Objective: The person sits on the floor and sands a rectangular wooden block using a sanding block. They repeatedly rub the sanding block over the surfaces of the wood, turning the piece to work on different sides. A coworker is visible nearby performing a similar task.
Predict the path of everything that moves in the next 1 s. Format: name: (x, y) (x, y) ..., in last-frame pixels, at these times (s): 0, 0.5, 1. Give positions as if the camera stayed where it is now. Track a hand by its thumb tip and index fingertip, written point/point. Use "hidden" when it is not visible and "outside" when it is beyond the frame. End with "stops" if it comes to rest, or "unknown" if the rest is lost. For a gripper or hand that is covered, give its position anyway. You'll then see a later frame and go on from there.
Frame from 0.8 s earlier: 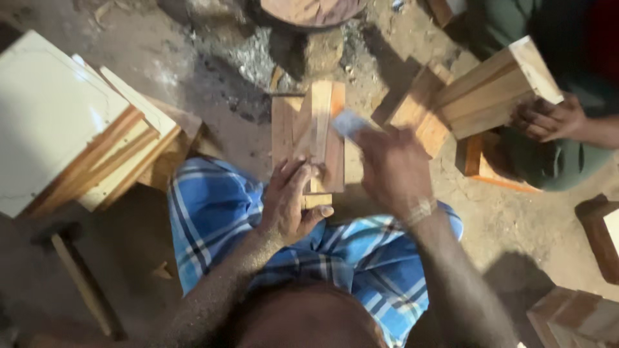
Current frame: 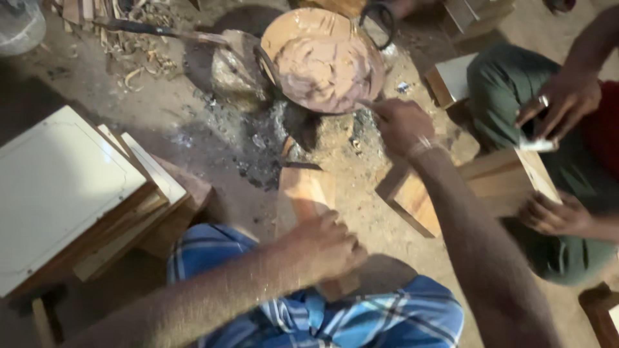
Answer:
flat metal scraper blade: (368, 105) (360, 122) (349, 186)
left hand: (327, 258)/(351, 243) (304, 285)/(323, 257) (294, 284)/(310, 254)
right hand: (380, 120)/(376, 112) (365, 111)/(356, 111) (356, 216)/(346, 199)

